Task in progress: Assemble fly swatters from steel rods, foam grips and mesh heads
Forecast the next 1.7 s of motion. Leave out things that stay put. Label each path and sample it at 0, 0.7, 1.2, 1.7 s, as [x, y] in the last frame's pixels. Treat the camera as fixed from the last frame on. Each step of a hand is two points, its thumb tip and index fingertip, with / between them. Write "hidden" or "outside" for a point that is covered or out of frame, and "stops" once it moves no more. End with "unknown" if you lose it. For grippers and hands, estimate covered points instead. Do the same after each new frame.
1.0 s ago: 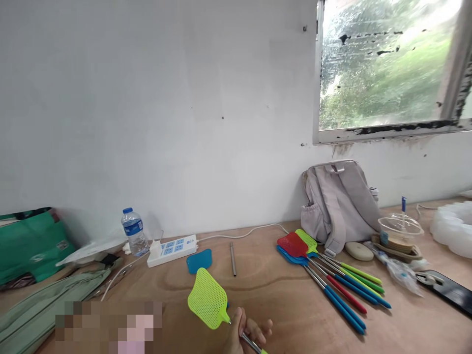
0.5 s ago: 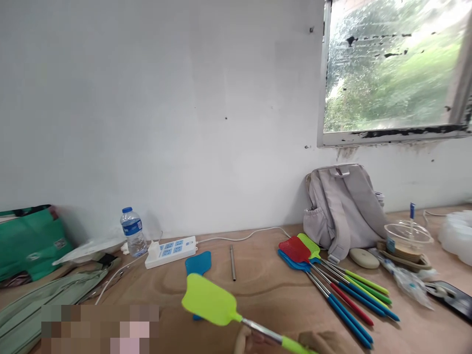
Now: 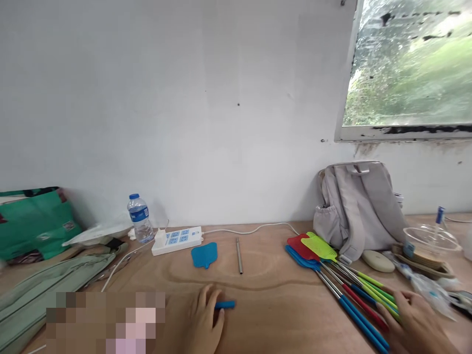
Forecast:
blue foam grip: [223, 305] [217, 297] [227, 306] [229, 318]
steel rod: [240, 256] [239, 252] [272, 281] [267, 284]
left hand: [218, 311]/[223, 294] [221, 294]/[220, 288] [228, 306]/[234, 304] [238, 318]/[245, 311]

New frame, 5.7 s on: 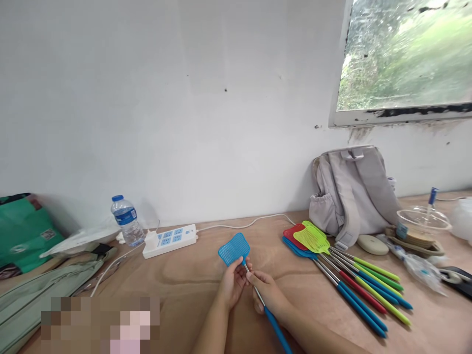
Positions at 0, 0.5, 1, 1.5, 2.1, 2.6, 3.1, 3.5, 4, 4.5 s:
blue mesh swatter head: [235, 250] [239, 248] [240, 297] outside outside [240, 341] [313, 234] stops
blue foam grip: [278, 331] [282, 339] [315, 346] outside outside [327, 334] [373, 278] [391, 297] stops
steel rod: [255, 286] [258, 290] [287, 328] outside outside [297, 333] [346, 261] [349, 264] stops
right hand: [247, 270]/[248, 283] [249, 270]/[249, 283] [301, 353]/[292, 350] outside outside [325, 334]/[308, 324] [359, 267]/[355, 263] [283, 331]/[285, 338] [272, 317]/[278, 330] [273, 320]/[279, 331]

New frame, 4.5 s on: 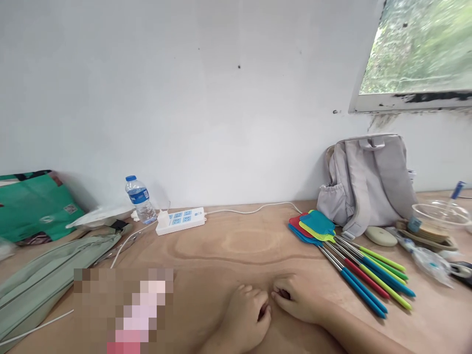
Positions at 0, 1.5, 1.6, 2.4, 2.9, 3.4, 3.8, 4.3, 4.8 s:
blue mesh swatter head: [318, 222] [346, 192] [419, 234] [304, 238] [306, 232] [334, 217] [287, 230] stops
blue foam grip: [395, 281] [351, 277] [307, 278] [270, 293] [277, 299] [256, 307] [239, 274] [228, 269] [229, 268]
steel rod: [354, 251] [348, 238] [343, 261] [280, 273] [283, 274] [319, 271] [302, 291] [299, 288] [298, 286]
left hand: [265, 308]/[264, 316] [269, 307]/[268, 307] [274, 312]/[271, 293] [271, 300]/[273, 307] [280, 293]/[283, 316] [265, 296]/[275, 317] [236, 285]/[249, 270] [224, 275]/[233, 262] [226, 278]/[235, 266]
right hand: [276, 294]/[282, 304] [344, 251]/[342, 253] [327, 265]/[328, 268] [279, 264]/[287, 273] [284, 259]/[296, 270] [329, 232]/[327, 245] [288, 253]/[292, 258] [286, 252]/[288, 257] [288, 247]/[287, 255]

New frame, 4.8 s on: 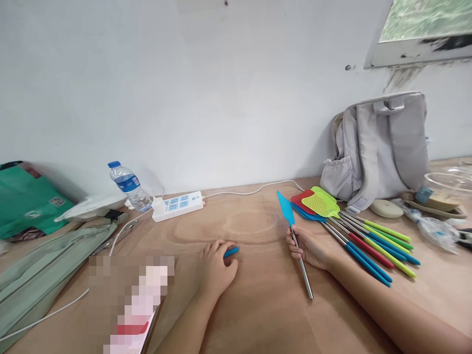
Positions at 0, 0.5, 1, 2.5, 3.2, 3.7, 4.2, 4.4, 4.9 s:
blue mesh swatter head: [286, 208] [285, 209] [271, 206] [163, 307] [195, 241] [205, 218] [217, 215] stops
blue foam grip: [229, 253] [235, 265] [230, 266] stops
steel rod: [302, 264] [302, 265] [313, 268] [342, 251] [291, 230] [262, 213] [250, 212] [250, 212] [253, 217]
left hand: [228, 260]/[236, 248] [234, 268]/[243, 266] [241, 239]/[237, 226] [162, 288]/[159, 278] unknown
right hand: [290, 226]/[289, 234] [290, 226]/[289, 235] [284, 230]/[290, 242] [352, 217]/[355, 248] [290, 241]/[297, 247] [260, 230]/[256, 214] [244, 225]/[246, 212] [243, 226]/[245, 212] [249, 234]/[246, 219]

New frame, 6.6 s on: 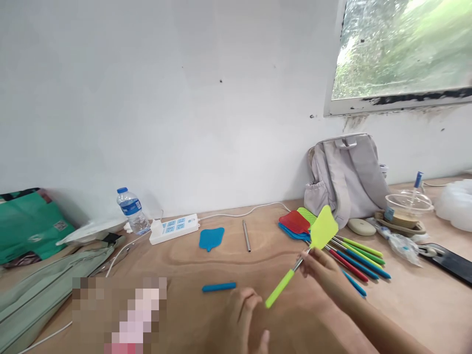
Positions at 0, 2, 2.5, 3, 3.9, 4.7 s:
lime green mesh swatter head: [323, 227] [290, 230] [272, 239] [321, 201] [280, 222] [273, 228]
lime green foam grip: [280, 289] [266, 313] [260, 336] [207, 330] [220, 295] [218, 298]
steel rod: [302, 260] [275, 281] [265, 299] [287, 258] [281, 276] [283, 281]
left hand: [250, 322]/[255, 299] [286, 336]/[276, 325] unknown
right hand: [306, 249]/[308, 257] [255, 268]/[277, 272] [252, 291]/[269, 287] [293, 222]/[311, 231] [273, 245]/[285, 248] [271, 248]/[279, 251]

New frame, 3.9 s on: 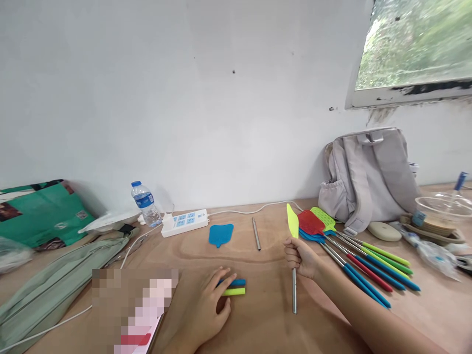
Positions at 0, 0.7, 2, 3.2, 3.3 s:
lime green mesh swatter head: [293, 221] [285, 226] outside [211, 237] [209, 234]
steel rod: [294, 277] [296, 282] [343, 346] [310, 256] [304, 256]
right hand: [285, 244]/[298, 248] [283, 247]/[292, 251] outside [314, 227]/[308, 244] [306, 234]/[301, 246]

